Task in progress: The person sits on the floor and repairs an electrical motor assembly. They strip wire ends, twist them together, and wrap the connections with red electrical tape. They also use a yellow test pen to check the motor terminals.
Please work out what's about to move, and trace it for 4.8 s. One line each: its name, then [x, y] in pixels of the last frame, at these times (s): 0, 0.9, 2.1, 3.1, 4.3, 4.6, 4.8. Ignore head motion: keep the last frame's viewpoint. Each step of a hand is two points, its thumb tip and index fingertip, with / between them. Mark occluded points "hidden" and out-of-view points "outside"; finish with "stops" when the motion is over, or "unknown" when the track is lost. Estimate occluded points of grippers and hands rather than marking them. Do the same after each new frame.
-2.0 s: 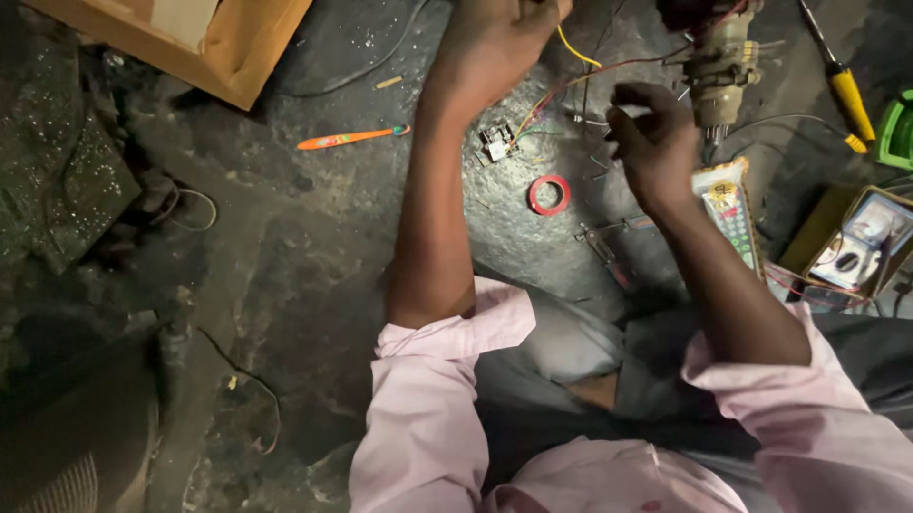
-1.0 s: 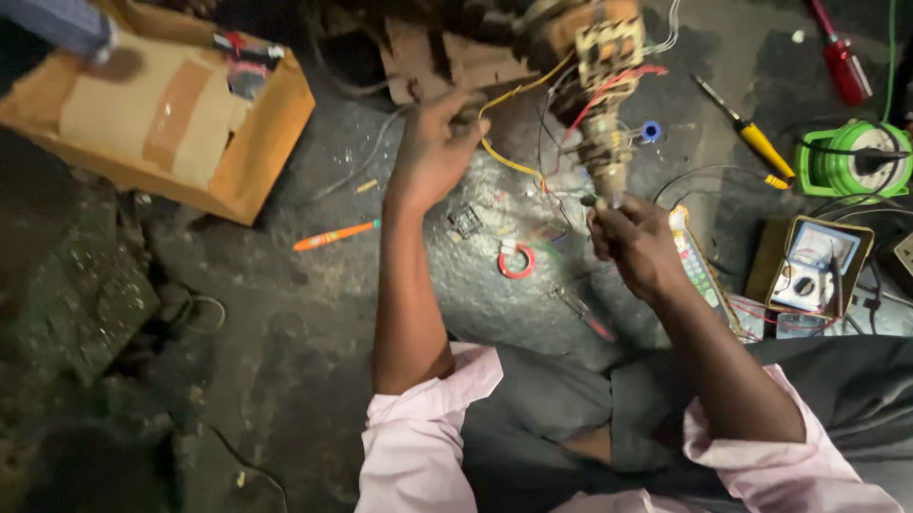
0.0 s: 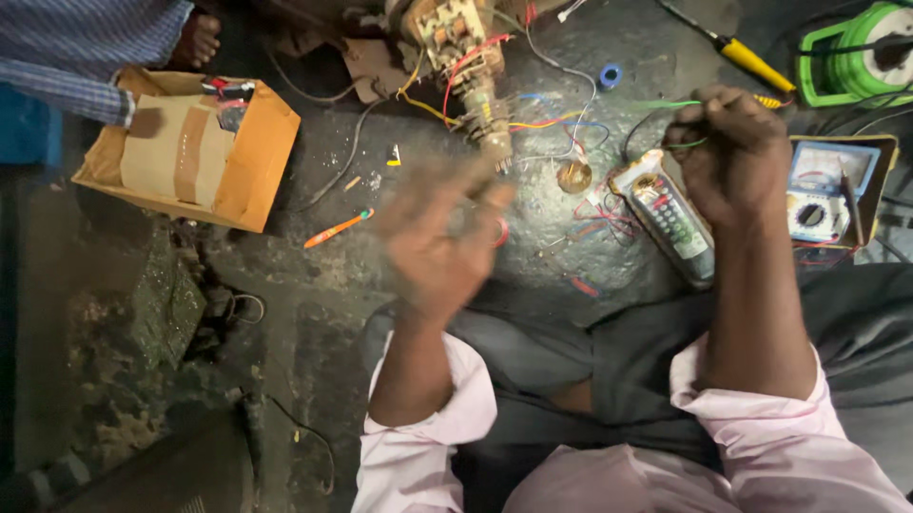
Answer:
green wire: [668, 105] [590, 119] [599, 104] [521, 6] [521, 23] [522, 34] [529, 24]
left hand: [504, 188]/[492, 162] [569, 83]/[566, 55] [583, 130]/[583, 95] [512, 26]/outside [515, 26]/[528, 15] [509, 25]/[530, 12] [514, 18]/[527, 6]
right hand: [711, 105]/[703, 101] [628, 132]/[621, 123] [608, 101]/[618, 98] [517, 46]/[525, 28] [535, 42]/[544, 25] [529, 26]/[527, 24] [555, 20]/[549, 14]

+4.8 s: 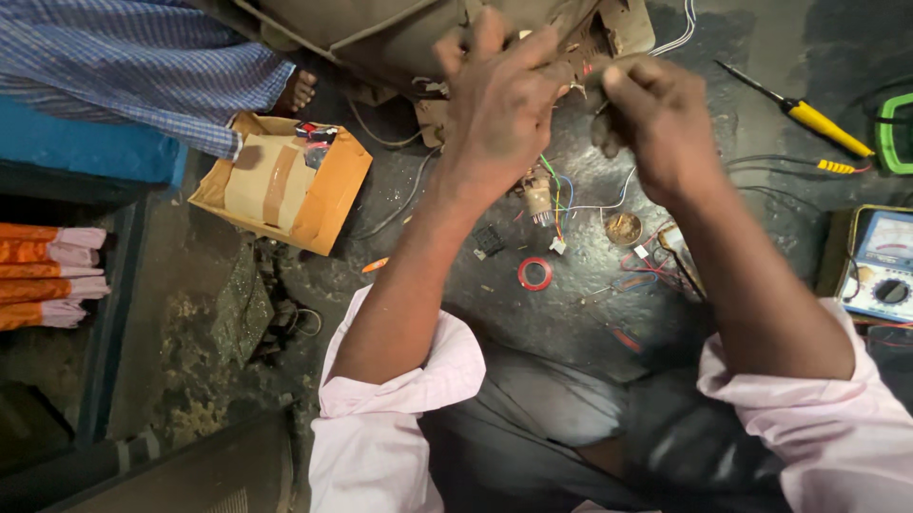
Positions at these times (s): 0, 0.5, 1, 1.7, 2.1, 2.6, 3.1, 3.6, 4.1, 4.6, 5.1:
right hand: [604, 85]/[599, 79] [596, 100]/[600, 87] [594, 95]/[608, 82] [595, 104]/[601, 91] [593, 102]/[600, 89] [585, 97]/[601, 74] [600, 105]/[604, 92] [605, 102]/[607, 97] [593, 88]/[596, 93] [601, 100]/[608, 85] [599, 103]/[612, 87]

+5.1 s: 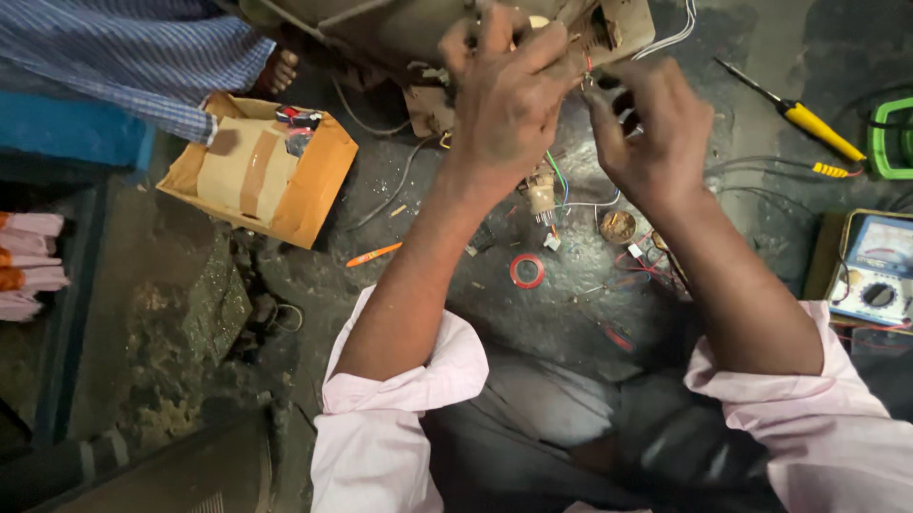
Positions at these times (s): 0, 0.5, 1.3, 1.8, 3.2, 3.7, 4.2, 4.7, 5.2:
green wire: [586, 81] [581, 77] [583, 83] [581, 80] [535, 176] [568, 178] [573, 181] [573, 181] hidden
right hand: [599, 95]/[613, 78] [593, 91]/[603, 75] [598, 88]/[615, 66] [601, 83]/[598, 88] [641, 104]/[648, 92] [682, 137]/[690, 131] [741, 131]/[746, 136] [582, 218]/[595, 183] [702, 174]/[713, 166]

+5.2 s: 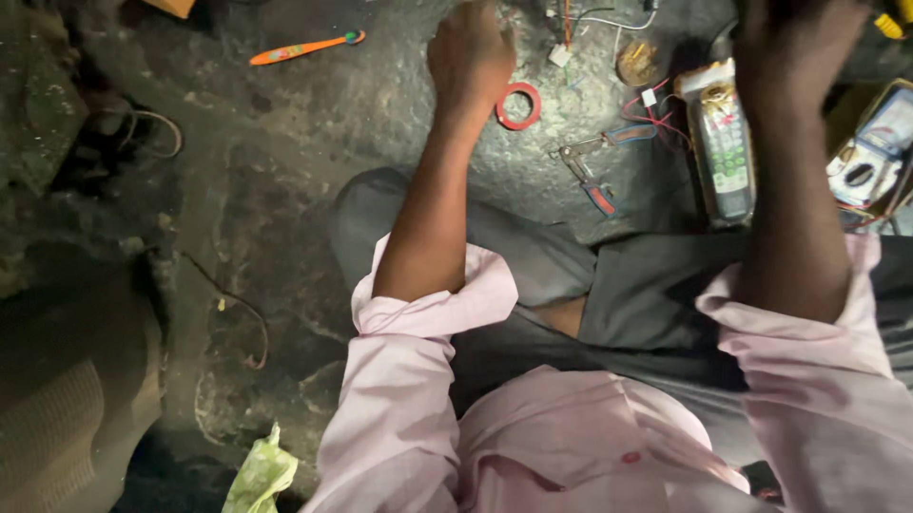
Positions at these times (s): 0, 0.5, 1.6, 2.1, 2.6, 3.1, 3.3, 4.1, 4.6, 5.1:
red electrical tape roll: [518, 105] [555, 95] [629, 98] [603, 104] [550, 77] [583, 100] [565, 91] [587, 116] [450, 15] hidden
left hand: [512, 29]/[499, 14] [535, 77]/[535, 66] [590, 90]/[585, 76] [568, 100]/[571, 114] [529, 73]/[530, 50] [568, 91]/[571, 85] [554, 76]/[562, 88] [585, 116]/[591, 106] [462, 34]/[470, 39] [596, 129]/[595, 78]
right hand: [741, 2]/outside [615, 152]/[633, 108] [630, 130]/[650, 101] [602, 157]/[629, 132] [614, 143]/[658, 106] [593, 132]/[616, 104] [588, 137]/[615, 117] [614, 121]/[643, 108] [565, 209]/[586, 183] [624, 109]/[662, 84]

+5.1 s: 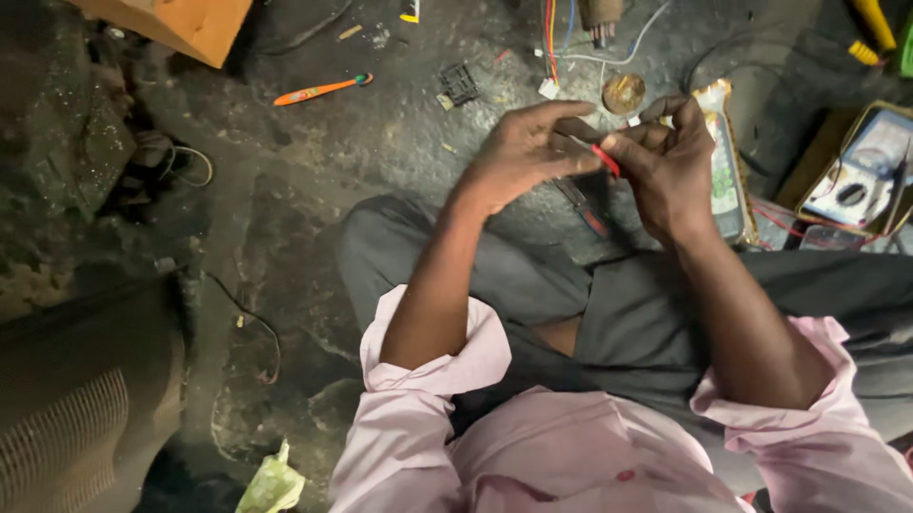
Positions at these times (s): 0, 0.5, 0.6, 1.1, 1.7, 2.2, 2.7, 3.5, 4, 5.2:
piece of red tape: [606, 160] [618, 157] [615, 137] [661, 97] [660, 81] outside outside outside outside outside
left hand: [586, 159]/[585, 112] [605, 152]/[622, 102] [606, 144]/[622, 91] [575, 48]/outside outside [658, 45]/outside outside outside outside outside
right hand: [612, 140]/[647, 117] [623, 138]/[640, 118] [638, 143]/[637, 116] [667, 112]/[664, 113] [666, 99]/[666, 98] [700, 5]/[698, 1] outside outside outside outside

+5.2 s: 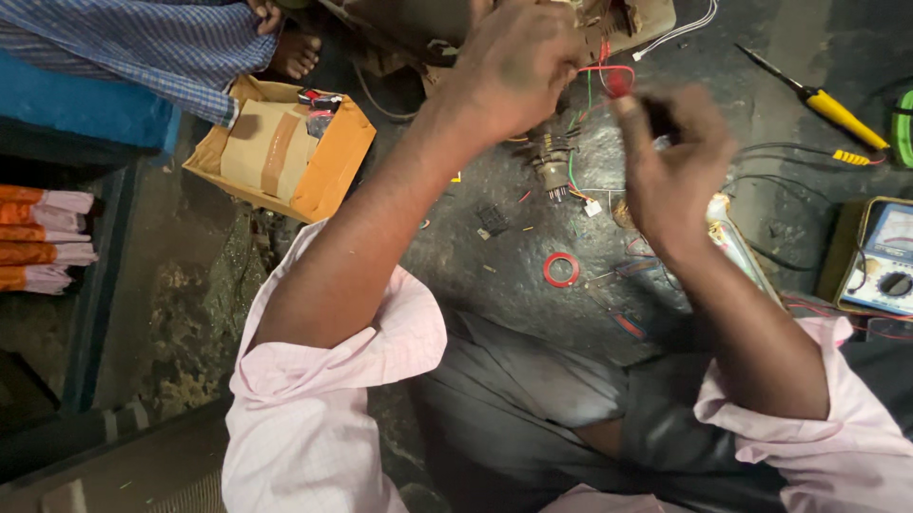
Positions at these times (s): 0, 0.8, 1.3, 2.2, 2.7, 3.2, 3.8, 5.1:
piece of red tape: [618, 87] [577, 63] [571, 66] [583, 88] [581, 52] [586, 42] [573, 81] [586, 62]
red wire: [606, 67] [603, 62] [596, 70] [599, 71] [591, 76] [575, 65] hidden [594, 83]
left hand: [568, 68]/[575, 64] [569, 69]/[579, 57] [568, 74]/[573, 62] [568, 99]/[583, 61] [565, 63]/[566, 15] [561, 53]/outside [570, 52]/outside [562, 50]/[559, 1]
right hand: [626, 103]/[634, 106] [575, 84]/[571, 74] [571, 87]/[571, 84] [602, 80]/[591, 83] [585, 90]/[603, 55] [589, 81]/[586, 66] [582, 84]/[588, 78] [598, 69]/[611, 37]

